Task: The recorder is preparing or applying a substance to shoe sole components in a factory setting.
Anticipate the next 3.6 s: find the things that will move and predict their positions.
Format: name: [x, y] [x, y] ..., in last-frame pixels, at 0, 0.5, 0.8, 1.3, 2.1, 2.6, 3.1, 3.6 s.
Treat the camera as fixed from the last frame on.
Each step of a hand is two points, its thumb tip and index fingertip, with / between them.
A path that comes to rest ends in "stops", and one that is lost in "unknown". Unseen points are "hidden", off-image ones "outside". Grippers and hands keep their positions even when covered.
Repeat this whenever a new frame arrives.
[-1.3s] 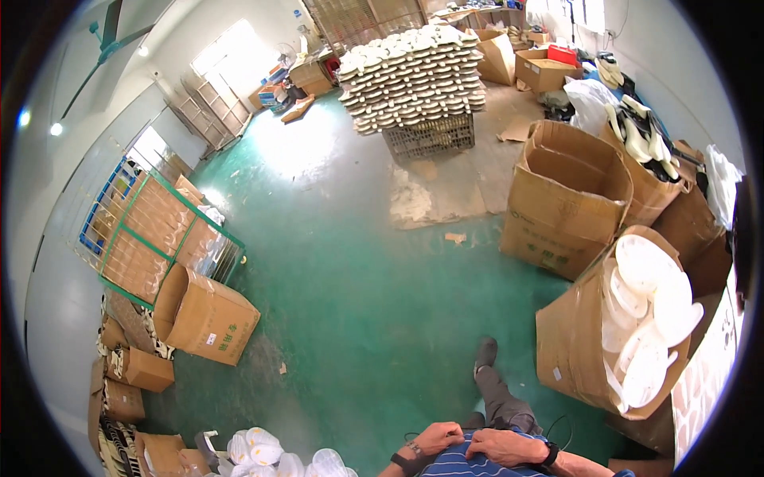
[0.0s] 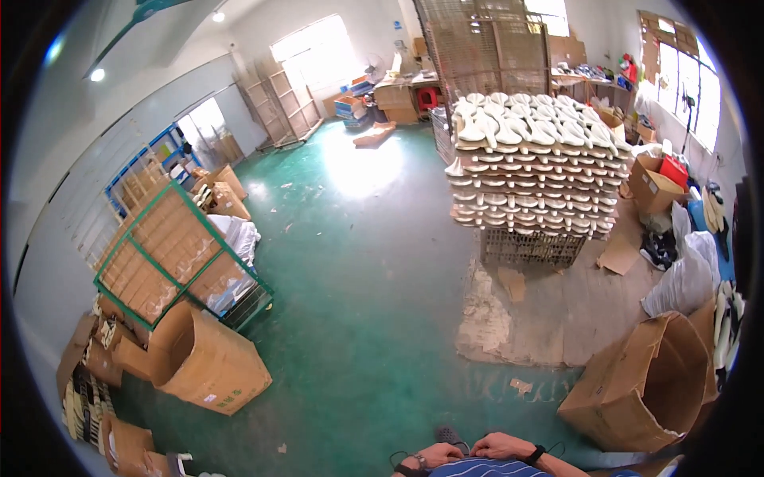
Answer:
left hand: [458, 461]/[461, 460] [428, 376]/[432, 376] [419, 323]/[425, 324] [394, 255]/[399, 260] [362, 178]/[365, 183] [354, 165]/[358, 166] [341, 149]/[344, 150] [337, 132]/[340, 134]
right hand: [474, 454]/[470, 455] [440, 365]/[441, 368] [429, 312]/[434, 317] [401, 242]/[408, 251] [366, 174]/[369, 181] [357, 154]/[361, 158] [344, 141]/[345, 144] [341, 127]/[344, 129]

